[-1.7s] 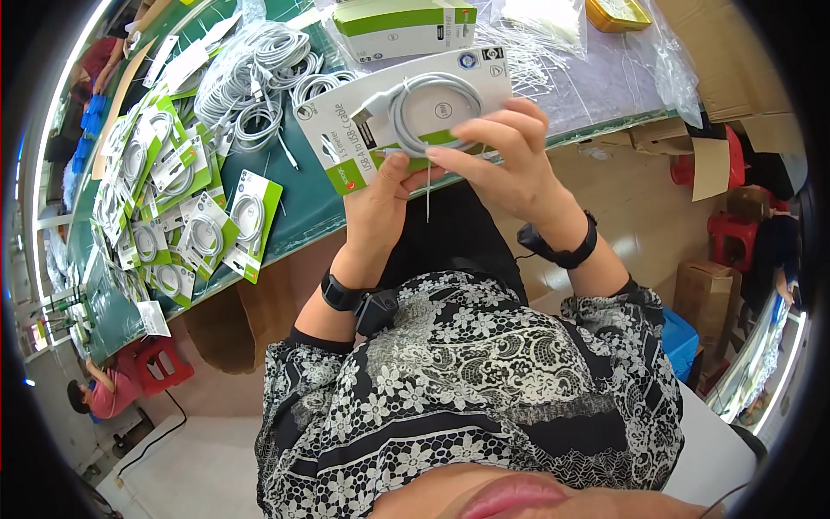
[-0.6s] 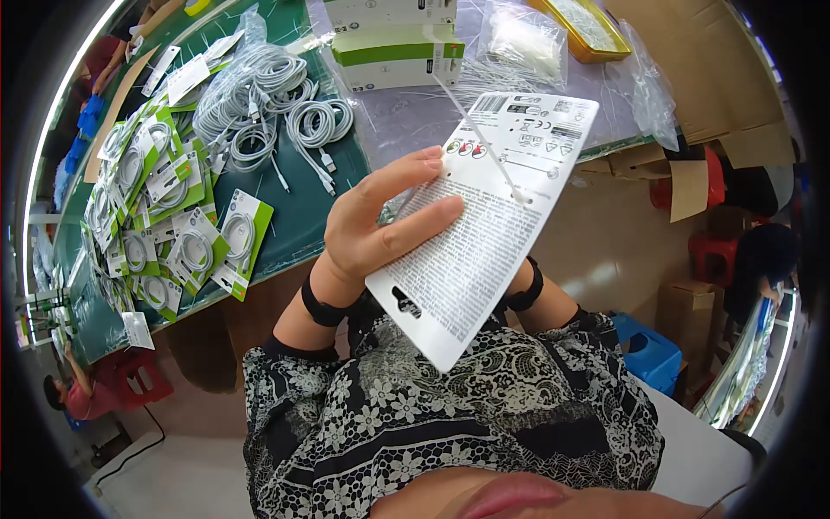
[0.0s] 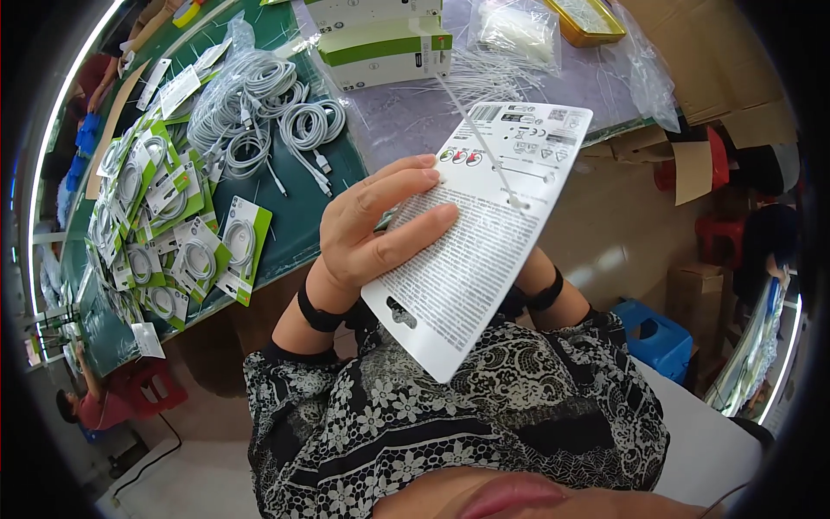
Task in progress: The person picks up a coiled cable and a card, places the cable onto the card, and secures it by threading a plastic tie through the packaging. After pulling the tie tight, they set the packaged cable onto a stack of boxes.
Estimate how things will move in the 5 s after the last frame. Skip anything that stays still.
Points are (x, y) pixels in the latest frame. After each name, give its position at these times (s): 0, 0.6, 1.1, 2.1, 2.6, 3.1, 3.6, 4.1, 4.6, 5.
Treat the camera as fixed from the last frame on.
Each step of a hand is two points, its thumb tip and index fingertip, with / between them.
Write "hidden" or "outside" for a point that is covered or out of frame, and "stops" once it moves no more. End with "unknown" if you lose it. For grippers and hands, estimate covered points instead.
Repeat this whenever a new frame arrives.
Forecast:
green and white card with attached cable: (477, 231) (390, 130) (377, 143) (373, 125) (419, 137) (392, 134) (396, 138) (398, 138) (407, 150) (397, 148)
white plastic zip tie: (405, 202) (430, 161) (425, 160) (395, 170) (424, 178) (421, 156) (421, 161) (421, 163) (423, 173) (400, 175)
left hand: (445, 229)/(455, 208) (392, 171)/(374, 134) (367, 178)/(343, 140) (367, 169)/(368, 142) (390, 173)/(408, 157) (380, 163)/(394, 144) (367, 163)/(395, 144) (379, 168)/(394, 150) (377, 172)/(389, 157) (349, 150)/(362, 138)
right hand: (468, 192)/(467, 166) (458, 169)/(459, 155) (453, 175)/(441, 161) (484, 162)/(489, 135) (434, 165)/(430, 139) (458, 146)/(442, 142) (454, 147)/(439, 148) (451, 148)/(435, 150) (431, 161)/(427, 139) (412, 180)/(406, 162)

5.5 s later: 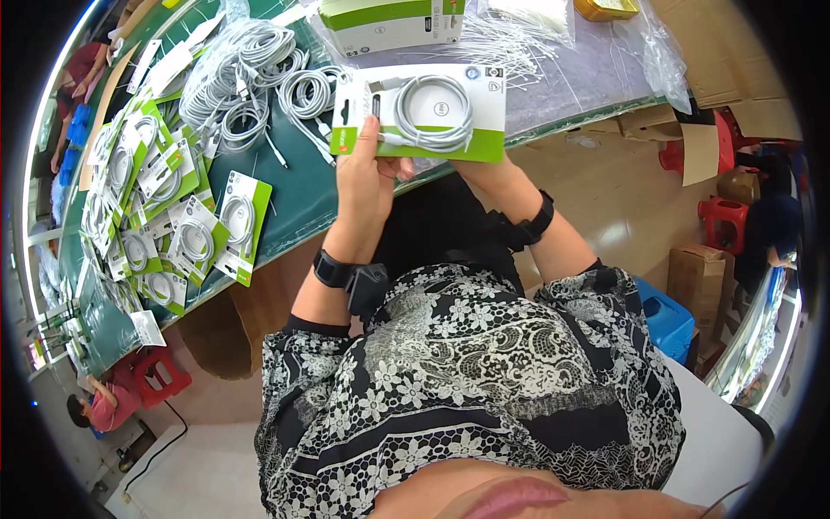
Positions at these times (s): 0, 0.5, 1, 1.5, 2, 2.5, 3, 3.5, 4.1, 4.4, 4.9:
green and white card with attached cable: (419, 113) (404, 103) (416, 91) (391, 86) (368, 130) (369, 117) (342, 69) (342, 69) (374, 70) (398, 73) (370, 61)
white plastic zip tie: hidden hidden hidden hidden (509, 98) (486, 89) (399, 103) (397, 104) (387, 109) (402, 115) (424, 123)
left hand: (366, 111)/(387, 109) (392, 111)/(398, 109) (401, 127)/(388, 106) (407, 127)/(400, 105) (363, 164)/(361, 133) (355, 150)/(369, 129) (338, 106)/(356, 101) (339, 107)/(357, 103) (350, 109)/(379, 97) (382, 104)/(396, 78) (400, 115)/(388, 80)
right hand: (432, 127)/(432, 97) (449, 103)/(451, 78) (446, 107)/(449, 91) (433, 120)/(438, 90) (525, 94)/(529, 89) (498, 88)/(502, 87) (434, 107)/(437, 103) (429, 107)/(431, 102) (415, 109)/(417, 105) (448, 104)/(441, 92) (444, 137)/(435, 129)

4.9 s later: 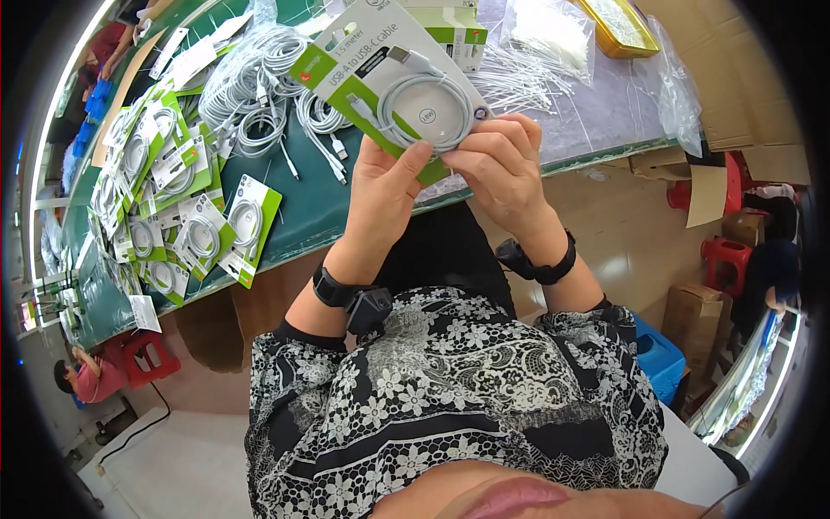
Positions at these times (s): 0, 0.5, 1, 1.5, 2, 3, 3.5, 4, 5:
green and white card with attached cable: (396, 88) (502, 210) (522, 246) (515, 243) (407, 85) (398, 84) (393, 83) (411, 108) (419, 105)
white plastic zip tie: (441, 151) (458, 85) (524, 131) (512, 132) (453, 160) (439, 153) (434, 154) (434, 183) (424, 167)
left hand: (420, 142)/(410, 108) (454, 183)/(451, 156) (463, 198)/(472, 174) (457, 194)/(461, 168) (423, 154)/(416, 123) (416, 149)/(405, 119) (414, 157)/(401, 123) (415, 163)/(409, 120) (409, 135)/(409, 113)
right hand: (458, 164)/(450, 158) (446, 184)/(464, 141) (446, 178)/(466, 142) (473, 198)/(485, 160) (473, 156)/(478, 143) (461, 164)/(455, 151) (466, 143)/(466, 128) (447, 162)/(445, 135) (450, 170)/(444, 155)

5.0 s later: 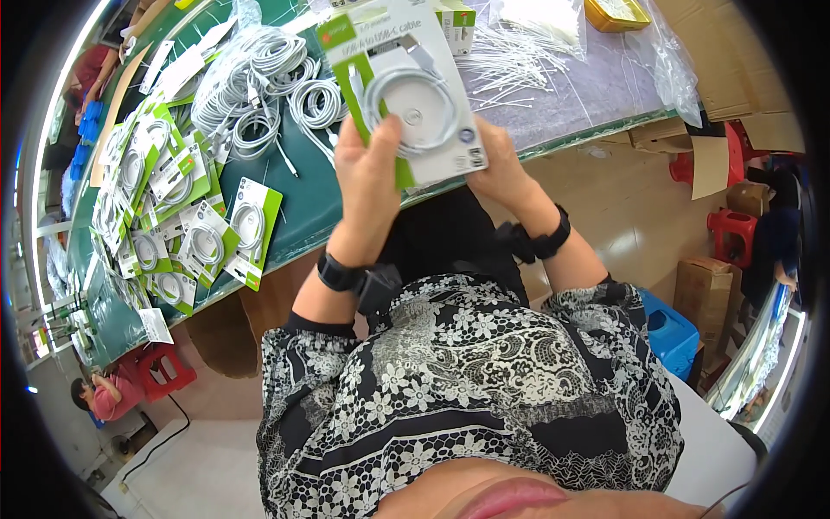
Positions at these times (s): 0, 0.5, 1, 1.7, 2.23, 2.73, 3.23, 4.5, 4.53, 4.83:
green and white card with attached cable: (403, 88) (396, 104) (401, 108) (416, 116) (414, 142) (382, 116) (389, 129) (396, 118) (387, 110) (388, 98)
left hand: (395, 118)/(393, 97) (399, 133)/(389, 114) (407, 145)/(394, 134) (415, 151)/(396, 127) (392, 143)/(395, 137) (375, 140)/(371, 132) (377, 138)/(379, 120) (389, 138)/(369, 113) (385, 134)/(365, 109) (382, 123)/(365, 93)
right hand: (442, 151)/(435, 136) (438, 122)/(436, 106) (429, 134)/(453, 128) (446, 112)/(450, 73) (441, 118)/(427, 103) (423, 142)/(452, 145) (429, 149)/(451, 151) (417, 115)/(418, 94) (419, 112)/(423, 89) (413, 120)/(420, 108)

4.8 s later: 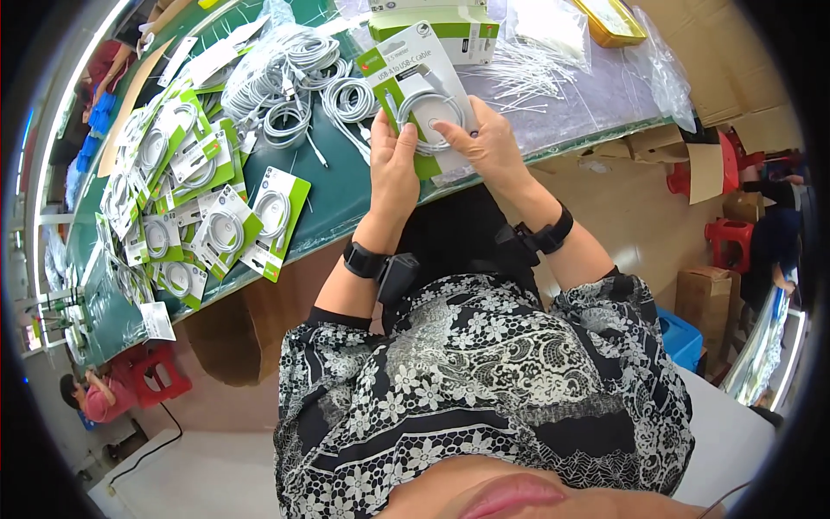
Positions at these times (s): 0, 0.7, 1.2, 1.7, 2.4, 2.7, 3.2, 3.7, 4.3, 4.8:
green and white card with attached cable: (418, 99) (365, 128) (186, 154) hidden hidden hidden hidden hidden hidden hidden
coiled white USB cable: (349, 100) (356, 98) (362, 96) (388, 64) (469, 119) (428, 109) (435, 128) (449, 140) (457, 143) (458, 159)
left hand: (412, 121)/(395, 94) (330, 160)/(320, 144) (211, 128)/(224, 117) (389, 148)/(407, 152) (443, 142)/(471, 151) (410, 132)/(418, 124) (400, 142)/(412, 120) (421, 142)/(438, 133) (440, 143)/(453, 150) (445, 163)/(450, 170)
right hand: (441, 120)/(446, 111) (444, 133)/(441, 134) (382, 126)/(374, 112) (398, 112)/(393, 97) (462, 145)/(441, 139) (477, 141)/(459, 115) (486, 129)/(453, 118) (482, 126)/(457, 136) (485, 130)/(465, 136) (476, 134)/(463, 146)

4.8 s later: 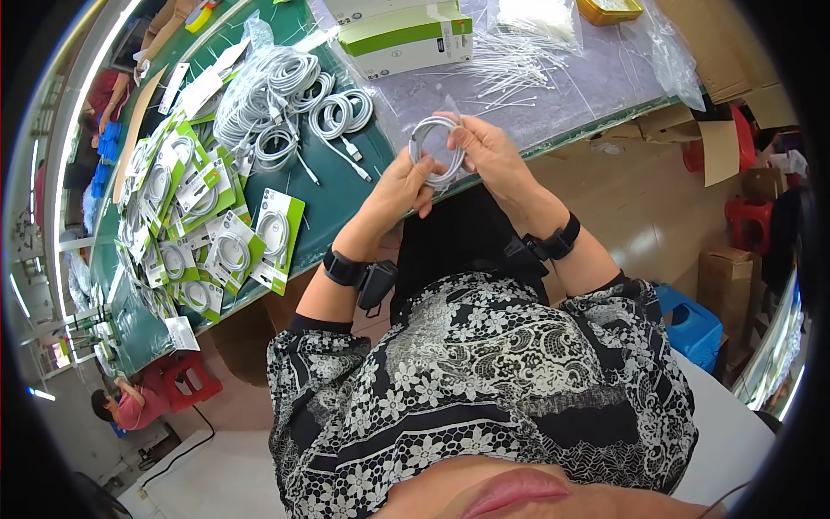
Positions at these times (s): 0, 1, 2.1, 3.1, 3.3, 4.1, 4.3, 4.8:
coiled white USB cable: (438, 152) (442, 68) (402, 94) (418, 125) (432, 128) (393, 133) (393, 131) (429, 82)
green and white packaging card: hidden outside (392, 100) (406, 127) (419, 129) (379, 139) (378, 140) (410, 96)
left hand: (430, 156)/(437, 162) (370, 25)/(356, 12) (401, 110)/(405, 98) (413, 138)/(420, 126) (424, 142)/(429, 131) (383, 169)/(378, 157) (390, 170)/(384, 155) (419, 122)/(427, 112)
right hand: (456, 125)/(445, 138) (470, 77)/(457, 74) (456, 107)/(472, 86) (457, 148)/(444, 134) (473, 155)/(456, 142) (434, 154)/(423, 138) (434, 149)/(426, 134) (467, 109)/(452, 103)

